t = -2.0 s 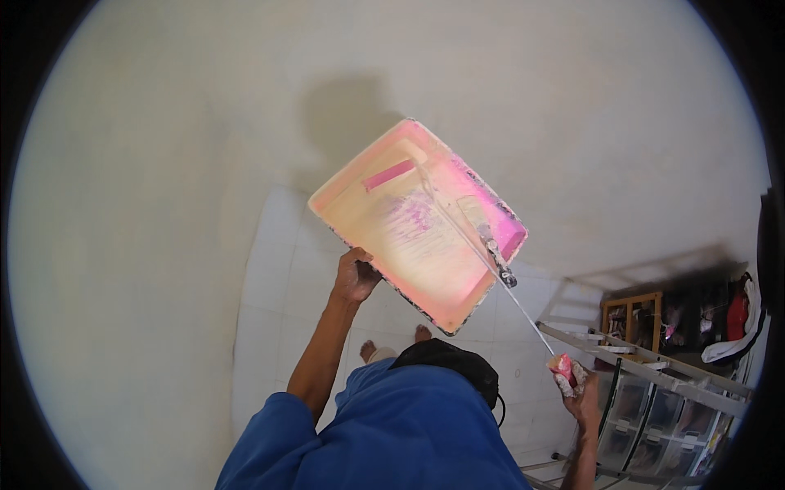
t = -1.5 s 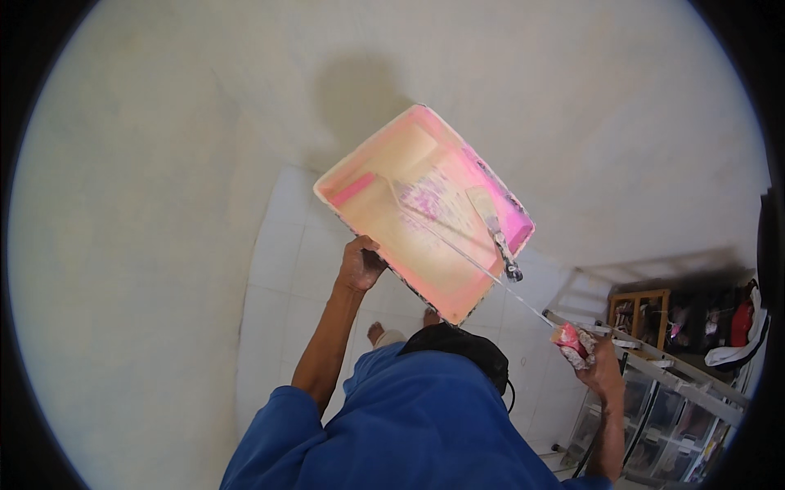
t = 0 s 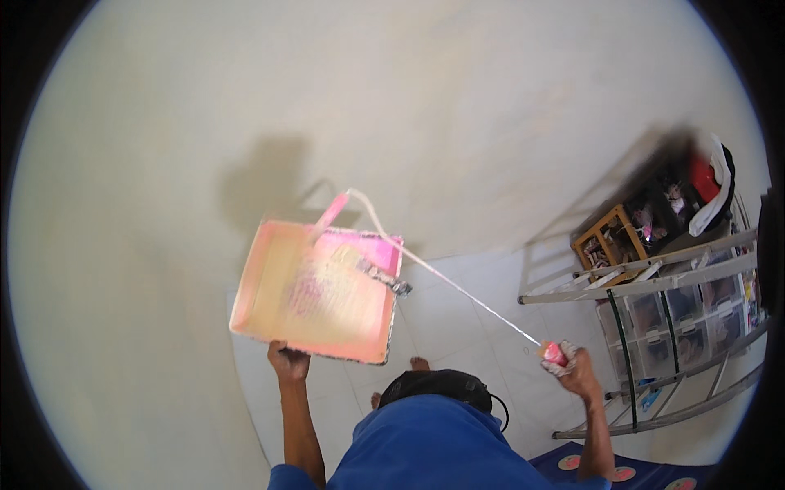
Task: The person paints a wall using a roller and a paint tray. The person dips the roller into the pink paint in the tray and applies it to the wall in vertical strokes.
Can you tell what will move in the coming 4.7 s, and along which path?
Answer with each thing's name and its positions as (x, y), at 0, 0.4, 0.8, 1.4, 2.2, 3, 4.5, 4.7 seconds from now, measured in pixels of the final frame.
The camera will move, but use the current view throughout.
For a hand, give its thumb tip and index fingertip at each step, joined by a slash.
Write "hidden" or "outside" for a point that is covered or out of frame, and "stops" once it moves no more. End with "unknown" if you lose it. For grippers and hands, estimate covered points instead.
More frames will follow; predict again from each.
long-handled pink paint roller: (435, 272) (503, 194) (500, 132) (479, 108) (458, 134) (490, 152) (465, 187) (465, 122)
left hand: (284, 338)/(284, 333) (281, 347)/(279, 341) (282, 357)/(281, 346) (288, 363)/(285, 352) (282, 353)/(280, 346) (291, 364)/(288, 350) stops
right hand: (540, 367)/(552, 355) (519, 311)/(518, 324) (506, 247)/(504, 256) (493, 226)/(494, 235) (461, 241)/(463, 243) (493, 260)/(494, 262) (474, 276)/(478, 282) (472, 236)/(478, 241)

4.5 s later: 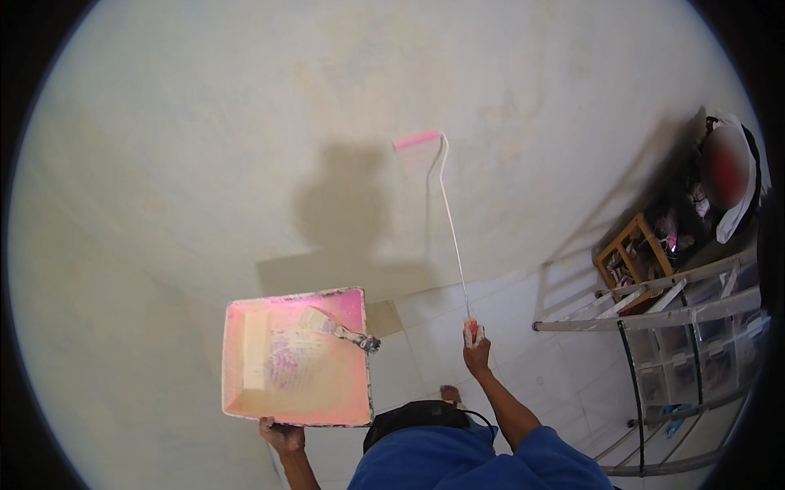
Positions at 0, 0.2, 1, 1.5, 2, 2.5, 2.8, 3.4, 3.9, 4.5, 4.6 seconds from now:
pink paint tray with a brush in it: (298, 359) (299, 355) (298, 359) (304, 338) (302, 335) (303, 340) stops
long-handled pink paint roller: (453, 233) (440, 167) (458, 207) (440, 263) (352, 340) (394, 352) (463, 353) (390, 322) (368, 371) (396, 373) (408, 372)
left hand: (272, 413)/(269, 405) (274, 415)/(273, 403) (281, 409)/(280, 405) (278, 382)/(285, 359) (274, 374)/(284, 354) (274, 382)/(281, 357) (278, 385)/(281, 363) (278, 384)/(283, 360) (278, 385)/(283, 361) (280, 389)/(283, 366) (282, 390)/(283, 368)
right hand: (464, 328)/(470, 332) (454, 293)/(462, 296) (475, 325)/(479, 321) (536, 375)/(548, 358) (469, 381)/(474, 360) (548, 378)/(554, 342) (611, 370)/(627, 326) (512, 388)/(517, 366) (475, 419)/(484, 423) (529, 412)/(534, 407) (544, 407)/(546, 398)

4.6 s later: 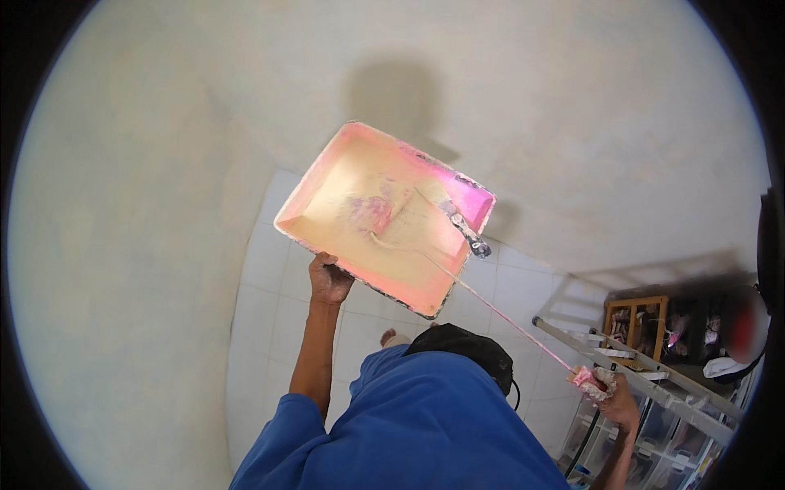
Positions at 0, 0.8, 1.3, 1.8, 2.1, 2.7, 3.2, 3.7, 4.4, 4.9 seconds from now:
long-handled pink paint roller: (478, 298) (524, 186) (610, 167) (623, 121) (624, 114) (621, 92) (615, 83) (619, 58) (598, 171) (655, 103)
left hand: (334, 256)/(342, 234) (332, 255)/(342, 232) (331, 257)/(339, 230) (335, 268)/(339, 255) (335, 273)/(339, 261) (335, 288)/(341, 258) (326, 293)/(332, 272) (331, 289)/(330, 289) (324, 286)/(329, 269) (325, 284)/(331, 262)
right hand: (582, 387)/(583, 382) (541, 370)/(543, 369) (566, 269)/(550, 277) (588, 227)/(572, 240) (587, 218)/(572, 231) (584, 199)/(572, 213) (571, 183)/(558, 199) (583, 153)/(573, 169) (559, 263)/(545, 274) (620, 197)/(602, 208)

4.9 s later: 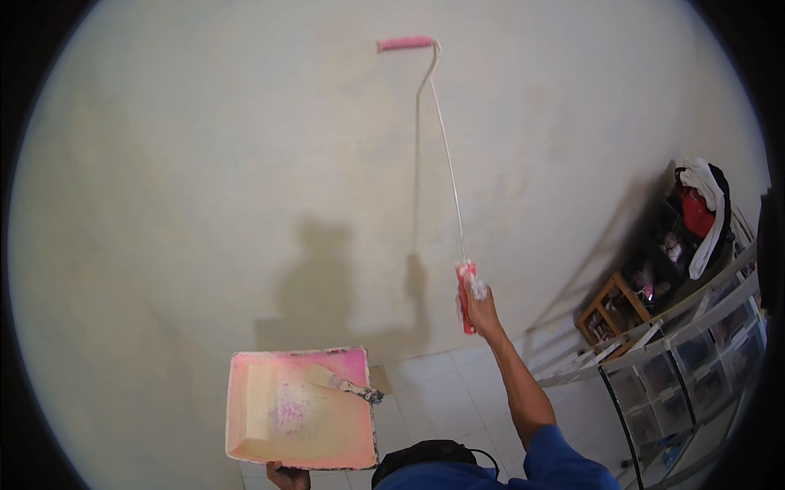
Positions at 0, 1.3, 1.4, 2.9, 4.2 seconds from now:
long-handled pink paint roller: (451, 175) (451, 174) (452, 178) (444, 202) (444, 300)
left hand: (279, 459)/(277, 442) (277, 458)/(279, 464) (277, 458)/(279, 464) (280, 468)/(280, 460) (271, 465)/(270, 448)
right hand: (466, 278)/(460, 297) (470, 280)/(468, 303) (470, 282)/(468, 304) (464, 309)/(466, 328) (464, 384)/(465, 384)

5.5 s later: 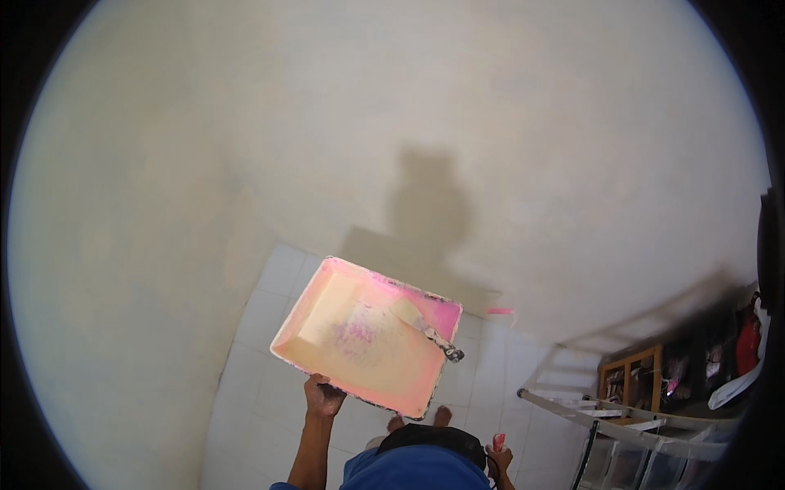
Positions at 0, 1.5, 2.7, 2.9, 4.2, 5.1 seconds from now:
pink paint tray with a brush in it: (367, 336) (381, 310) (381, 316) (383, 313) (393, 309) (380, 325)
long-handled pink paint roller: (505, 374) (417, 323) (446, 347) (459, 320) (450, 353) (561, 242)
left hand: (328, 378)/(335, 358) (340, 336)/(353, 321) (340, 345)/(349, 325) (341, 343)/(351, 323) (348, 333)/(349, 327) (339, 358)/(338, 356)
right hand: (488, 447)/(495, 451) (514, 390)/(527, 379) (535, 418)/(551, 406) (534, 393)/(548, 384) (500, 442)/(515, 442) (518, 326)/(515, 330)

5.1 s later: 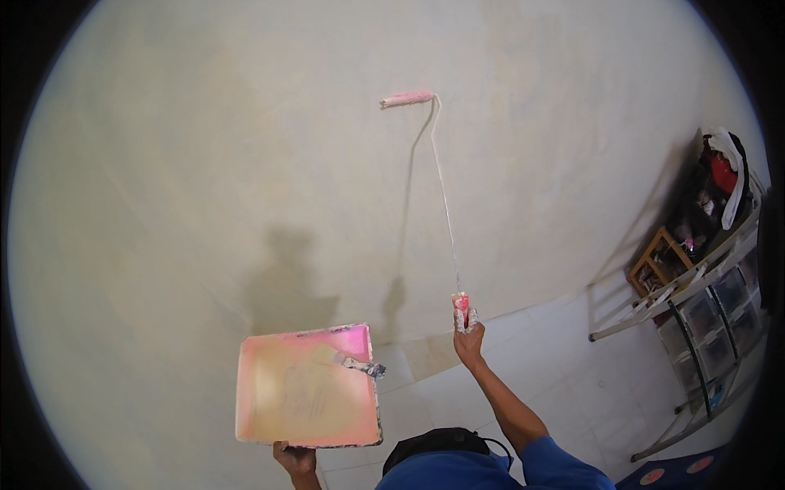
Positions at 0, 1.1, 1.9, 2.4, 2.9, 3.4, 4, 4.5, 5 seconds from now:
pink paint tray with a brush in it: (309, 387) (311, 393) stops
long-handled pink paint roller: (445, 206) (450, 282) (461, 185) (466, 272) (472, 193) (448, 218) (433, 212) (438, 202) (429, 224)
left hand: (286, 435)/(285, 433) (290, 445)/(289, 440) (292, 444)/(292, 444) (294, 447)/(294, 446) (300, 452)/(300, 450) (304, 449)/(304, 448) (300, 450)/(301, 450) (300, 447)/(299, 442) (297, 450)/(295, 438)
right hand: (457, 314)/(460, 320) (470, 369)/(474, 372) (480, 294)/(484, 297) (482, 363)/(487, 366) (498, 297)/(502, 300) (466, 320)/(470, 316) (455, 317)/(459, 318) (451, 310)/(453, 312) (443, 334)/(444, 334)

